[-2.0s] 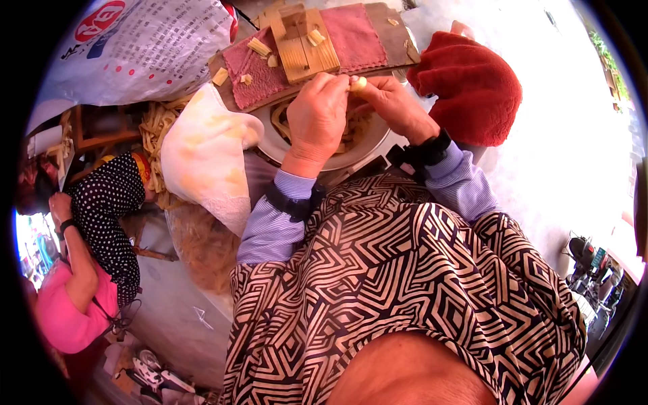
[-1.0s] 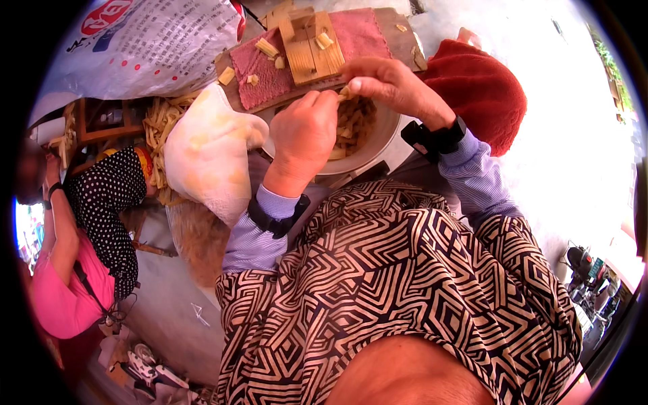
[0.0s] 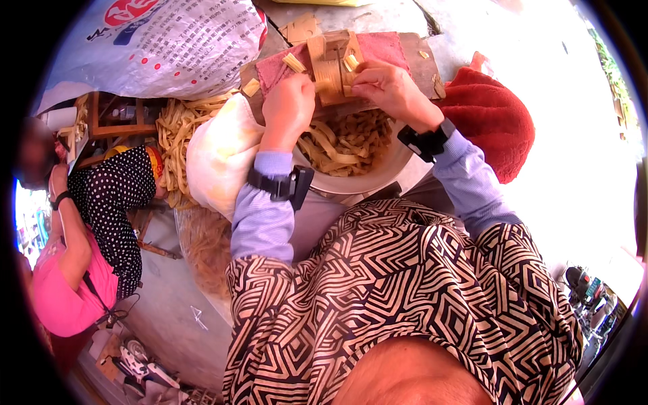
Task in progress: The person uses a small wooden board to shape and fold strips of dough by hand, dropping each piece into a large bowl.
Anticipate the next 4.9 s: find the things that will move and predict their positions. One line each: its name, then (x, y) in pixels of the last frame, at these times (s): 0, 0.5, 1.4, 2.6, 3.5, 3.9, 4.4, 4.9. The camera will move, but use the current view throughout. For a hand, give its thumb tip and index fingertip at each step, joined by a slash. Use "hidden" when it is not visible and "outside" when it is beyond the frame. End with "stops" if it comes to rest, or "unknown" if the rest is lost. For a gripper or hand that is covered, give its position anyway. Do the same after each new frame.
long pale yellow dough strip: (324, 86) (367, 96) (366, 112) (356, 102) (337, 96) (349, 120) (358, 106) (370, 104)
left hand: (312, 86)/(307, 86) (339, 83)/(350, 95) (370, 121)/(371, 99) (348, 106)/(338, 107) (321, 93)/(318, 96) (337, 88)/(346, 98) (353, 115)/(355, 112) (365, 114)/(358, 106)
right hand: (358, 81)/(357, 79) (358, 92)/(351, 110) (362, 115)/(353, 111) (369, 96)/(360, 97) (365, 79)/(361, 71) (347, 115)/(331, 127) (362, 104)/(364, 104) (364, 111)/(358, 108)

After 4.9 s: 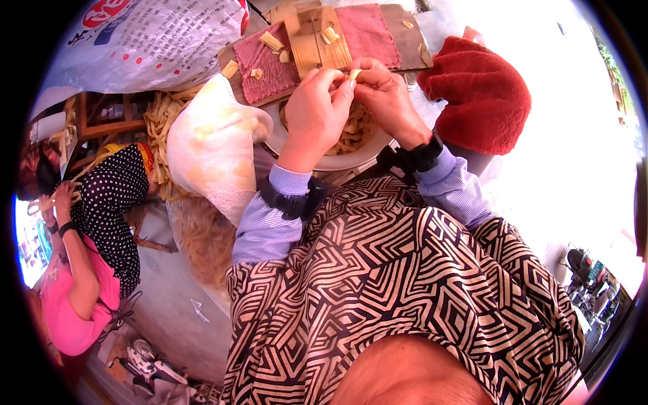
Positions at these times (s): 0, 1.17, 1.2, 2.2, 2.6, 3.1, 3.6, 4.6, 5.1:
long pale yellow dough strip: (353, 76) (315, 53) (315, 52) (353, 68) (348, 78) (355, 94) (351, 88) (322, 54) (310, 55)
left hand: (348, 86)/(341, 79) (295, 58)/(294, 62) (294, 57)/(293, 61) (328, 69)/(344, 75) (348, 100)/(353, 98) (349, 102)/(354, 85) (351, 104)/(360, 121) (301, 58)/(299, 61) (298, 49)/(293, 48)
right hand: (347, 83)/(340, 81) (342, 47)/(339, 43) (341, 46)/(338, 43) (346, 57)/(332, 68) (358, 79)/(358, 76) (358, 88)/(336, 91) (359, 88)/(358, 81) (360, 43)/(371, 51) (359, 42)/(372, 45)

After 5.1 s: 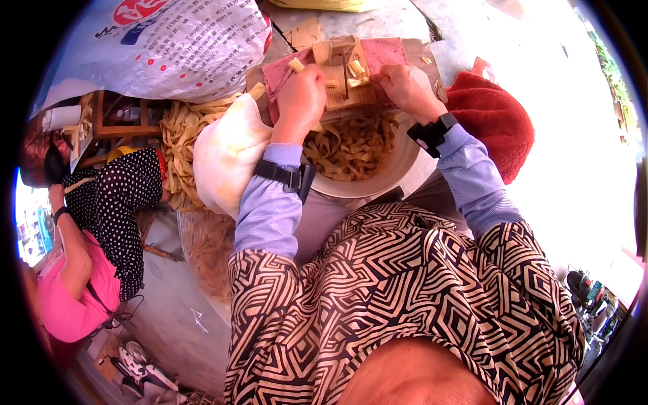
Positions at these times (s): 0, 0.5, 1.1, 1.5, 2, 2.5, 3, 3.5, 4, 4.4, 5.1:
long pale yellow dough strip: (332, 84) (356, 111) (375, 103) (375, 113) (372, 116) (363, 123) (344, 81) (320, 72) (325, 121) (375, 132) (372, 117)
left hand: (322, 77)/(317, 75) (367, 114)/(373, 113) (382, 118)/(385, 117) (366, 120)/(370, 108) (366, 119)/(366, 127) (360, 124)/(356, 126) (326, 83)/(325, 87) (328, 80)/(330, 80) (329, 131)/(337, 128) (365, 133)/(370, 134) (372, 134)/(378, 133)
right hand: (377, 75)/(388, 78) (359, 109)/(361, 104) (376, 105)/(375, 105) (372, 111)/(362, 129) (381, 112)/(381, 103) (365, 130)/(355, 111) (367, 77)/(365, 75) (371, 97)/(358, 84) (381, 124)/(377, 115) (384, 109)/(387, 107) (378, 116)/(379, 112)

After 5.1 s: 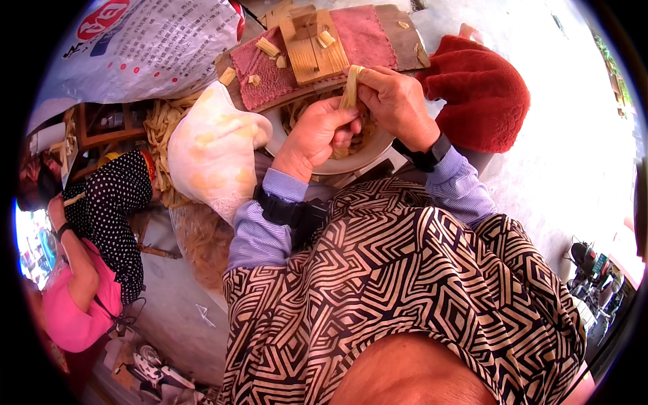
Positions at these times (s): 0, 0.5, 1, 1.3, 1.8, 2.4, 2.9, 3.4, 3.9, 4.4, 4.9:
long pale yellow dough strip: (350, 89) (353, 98) (354, 105) (344, 93) (308, 52) (321, 58) (297, 65) (333, 113) (340, 79) (342, 98) (329, 103)
left hand: (352, 108)/(359, 107) (355, 109)/(353, 88) (347, 123)/(355, 134) (339, 104)/(330, 110) (311, 73)/(305, 79) (307, 67)/(307, 68) (290, 65)/(287, 67) (321, 74)/(322, 83) (342, 99)/(346, 94) (348, 102)/(346, 83) (316, 115)/(317, 113)
right hand: (356, 87)/(358, 83) (351, 97)/(338, 98) (365, 84)/(364, 71) (353, 84)/(341, 66) (346, 35)/(339, 23) (339, 55)/(335, 55) (341, 58)/(338, 55) (328, 115)/(328, 132) (347, 80)/(351, 78) (340, 95)/(331, 98) (364, 85)/(359, 57)

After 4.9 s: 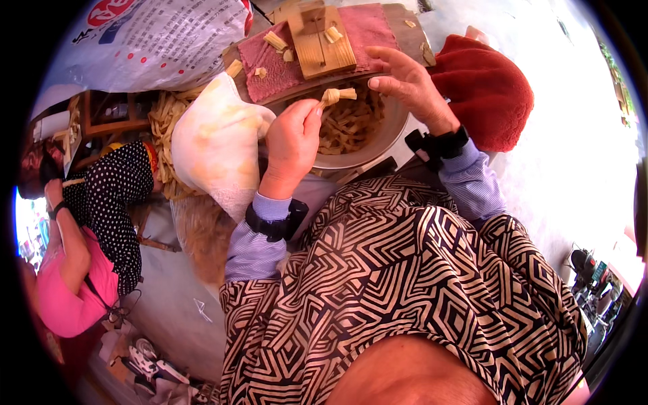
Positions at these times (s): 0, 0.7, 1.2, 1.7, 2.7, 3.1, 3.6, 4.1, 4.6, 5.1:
long pale yellow dough strip: (333, 97) (339, 79) (310, 55) (330, 99) (350, 82) (353, 91) (341, 75) (322, 49) (341, 102) (363, 59)
left hand: (319, 109)/(321, 108) (327, 78)/(327, 93) (301, 51)/(297, 55) (325, 66)/(324, 79) (351, 93)/(349, 74) (347, 110)/(354, 117) (334, 77)/(329, 79) (305, 53)/(308, 52) (331, 73)/(335, 76) (355, 68)/(367, 69)
right hand: (368, 80)/(363, 52) (351, 74)/(349, 76) (344, 47)/(342, 44) (333, 91)/(338, 100) (347, 81)/(335, 82) (362, 72)/(364, 60) (349, 73)/(343, 70) (346, 44)/(341, 41) (331, 61)/(331, 61) (350, 49)/(343, 63)

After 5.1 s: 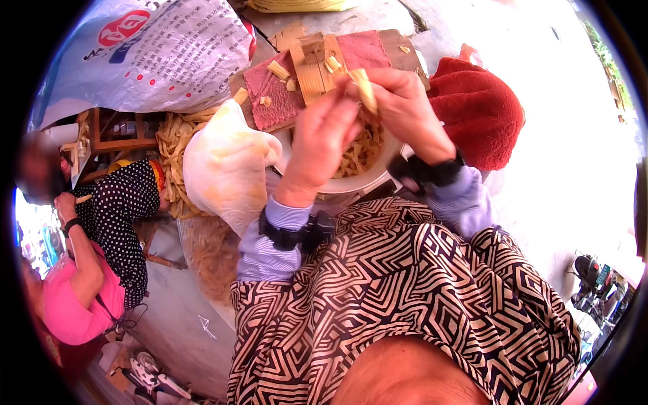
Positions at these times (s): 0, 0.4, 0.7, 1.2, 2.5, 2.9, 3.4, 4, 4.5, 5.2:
long pale yellow dough strip: (363, 89) (357, 102) (358, 117) (351, 116) (354, 102) (357, 107) (347, 118) (339, 116) (353, 118) (379, 125)
left hand: (356, 99)/(367, 99) (345, 111)/(348, 101) (356, 124)/(354, 103) (342, 122)/(349, 131) (350, 114)/(349, 107) (351, 115)/(354, 127) (348, 126)/(349, 146) (333, 122)/(329, 116) (350, 126)/(345, 123) (377, 140)/(376, 148)
right hand: (351, 80)/(346, 93) (353, 100)/(350, 106) (356, 112)/(343, 120) (360, 112)/(361, 107) (363, 109)/(359, 95) (370, 115)/(359, 103) (359, 118)/(346, 108) (356, 117)/(351, 114) (365, 121)/(360, 110) (401, 108)/(387, 113)

